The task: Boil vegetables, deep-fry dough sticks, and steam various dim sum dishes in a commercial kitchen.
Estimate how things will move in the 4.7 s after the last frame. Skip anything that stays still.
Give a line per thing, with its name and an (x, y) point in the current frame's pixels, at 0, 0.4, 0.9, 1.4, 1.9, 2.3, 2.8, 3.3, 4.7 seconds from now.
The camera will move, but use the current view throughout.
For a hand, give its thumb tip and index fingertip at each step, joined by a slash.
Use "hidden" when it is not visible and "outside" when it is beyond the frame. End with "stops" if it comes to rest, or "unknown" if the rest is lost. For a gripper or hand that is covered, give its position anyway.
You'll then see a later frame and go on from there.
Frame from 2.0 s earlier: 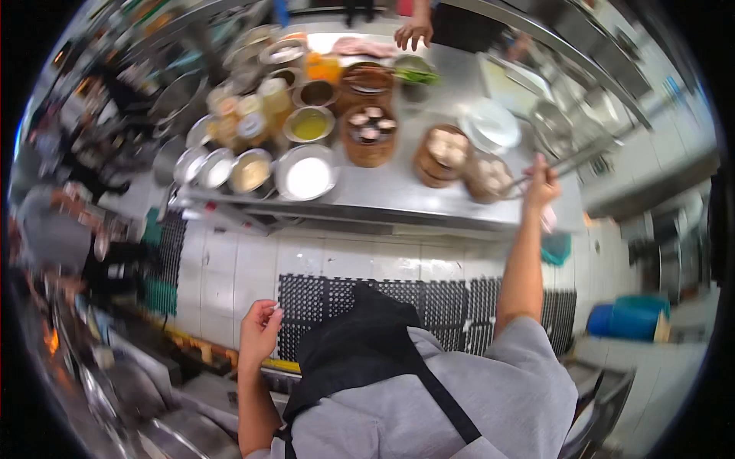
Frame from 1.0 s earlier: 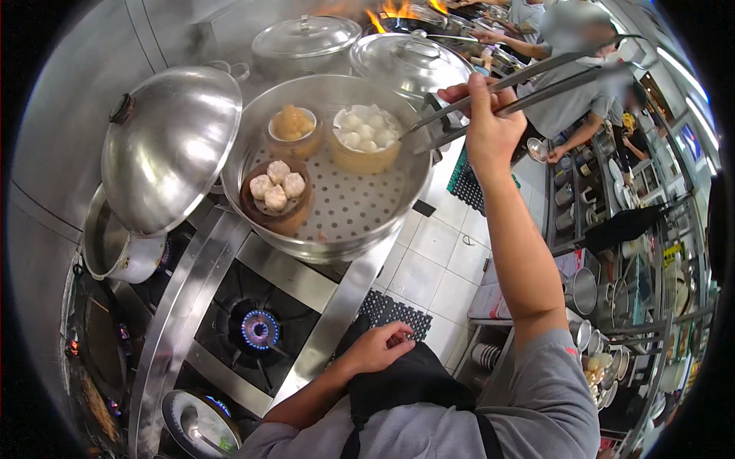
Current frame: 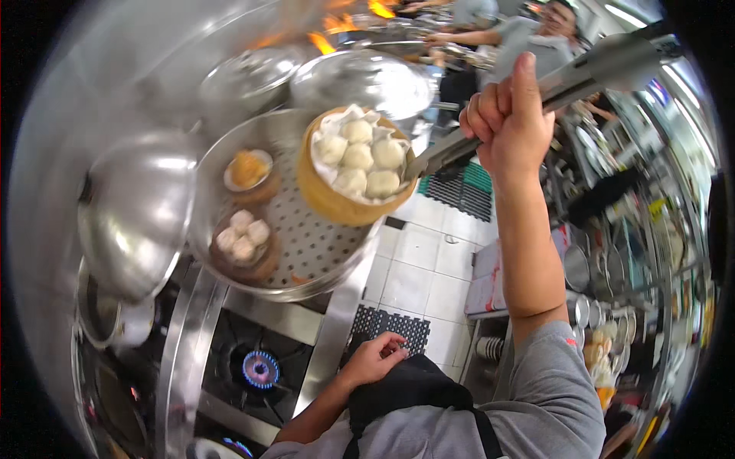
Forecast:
long metal tongs: (546, 98) (631, 449) hidden outside (614, 422) (520, 213) (264, 177) (531, 121) outside
bamboo basket of white buns: (357, 163) (586, 402) outside outside hidden hidden hidden hidden hidden
bamboo basket of four pale dumplings: (243, 242) (243, 242) (243, 242) (243, 242) (243, 242) (243, 242) (241, 240) (336, 222) outside
left hand: (405, 354)/(405, 344) (455, 372)/(455, 369) (505, 427)/(505, 423) (495, 411)/(495, 404) (446, 395)/(445, 388) (401, 366)/(398, 355) (353, 366)/(350, 357) (378, 357)/(377, 350) (479, 414)/(478, 409)
right hand: (532, 59)/(515, 114) (631, 434)/(613, 439) unknown

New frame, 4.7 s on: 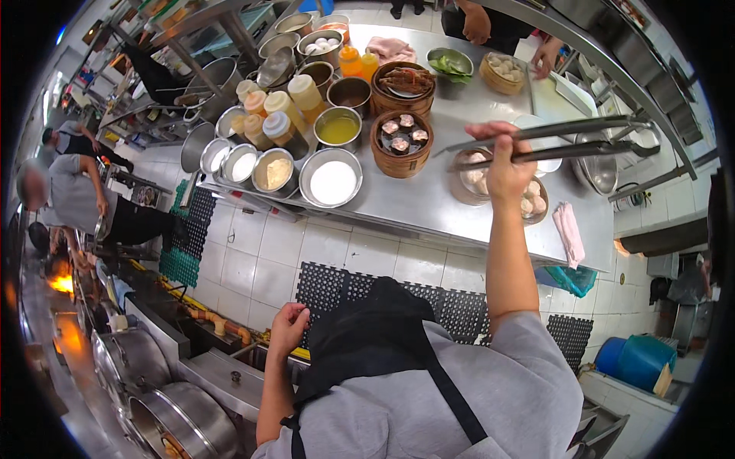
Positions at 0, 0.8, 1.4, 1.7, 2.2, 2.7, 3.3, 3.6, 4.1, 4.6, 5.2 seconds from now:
long metal tongs: (551, 141) (545, 144) (491, 120) (458, 105) (446, 126) (110, 244) outside outside (111, 436) (108, 439) outside
dark-lined bamboo basket of siu mai: (402, 138) (424, 188) (421, 196) (421, 196) (423, 203) (198, 309) outside outside outside outside outside
dark-lined bamboo basket of siu mai: (401, 164) (401, 164) (401, 164) (396, 148) (375, 154) (182, 289) outside outside outside stops
left hand: (307, 312)/(305, 309) (316, 325)/(315, 323) (310, 320)/(308, 317) (307, 329)/(304, 327) (314, 325)/(309, 322) (272, 349)/(272, 346) (235, 408)/(234, 403) (233, 415)/(233, 410) (226, 406)/(226, 403) (228, 407)/(230, 405) (238, 413)/(237, 412)
right hand: (501, 135)/(492, 125) (493, 136)/(495, 159) (454, 120)/(453, 110) (421, 122)/(423, 122) (430, 89)/(427, 111) (79, 232)/(109, 238) unknown

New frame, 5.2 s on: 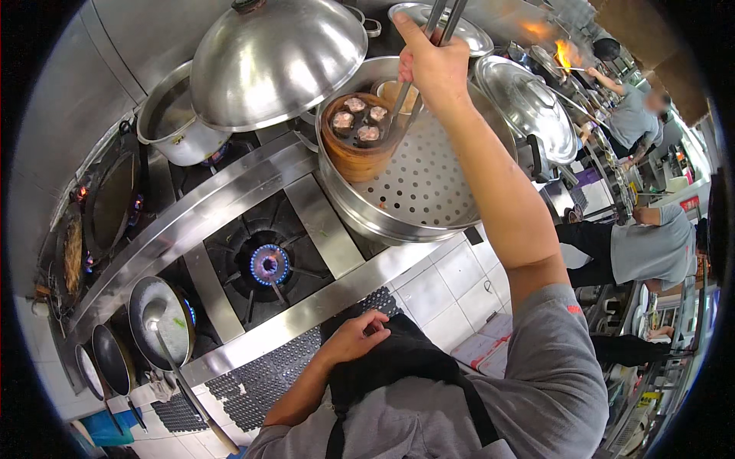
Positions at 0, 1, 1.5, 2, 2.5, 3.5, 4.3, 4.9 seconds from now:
long metal tongs: (425, 52) outside outside outside hidden (679, 274) (655, 382) hidden
bamboo basket of chicken feet: outside outside outside outside outside (548, 226) (483, 154) (483, 154)
left hand: (388, 334)/(387, 322) (442, 372)/(443, 369) (472, 430)/(471, 427) (476, 449)/(477, 445) outside (433, 361)/(444, 351) (424, 355)/(432, 348) (407, 363)/(405, 356)
right hand: (401, 17)/(409, 44) outside outside outside unknown

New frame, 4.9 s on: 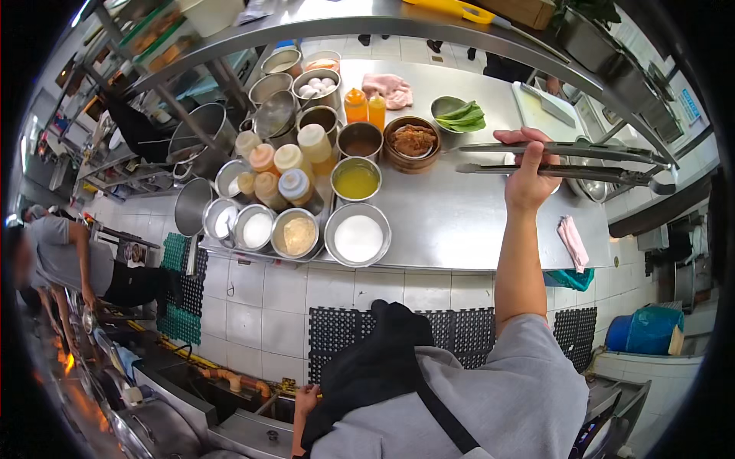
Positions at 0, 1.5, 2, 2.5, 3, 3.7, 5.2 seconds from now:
long metal tongs: (565, 162) (452, 161) outside hidden hidden hidden (113, 457)
bamboo basket of braised meat: (412, 143) (365, 220) (171, 417) outside outside outside outside
left hand: (316, 385)/(315, 385) (355, 309)/(273, 260) outside unknown
right hand: (532, 142)/(521, 128) (451, 136)/(446, 175) unknown

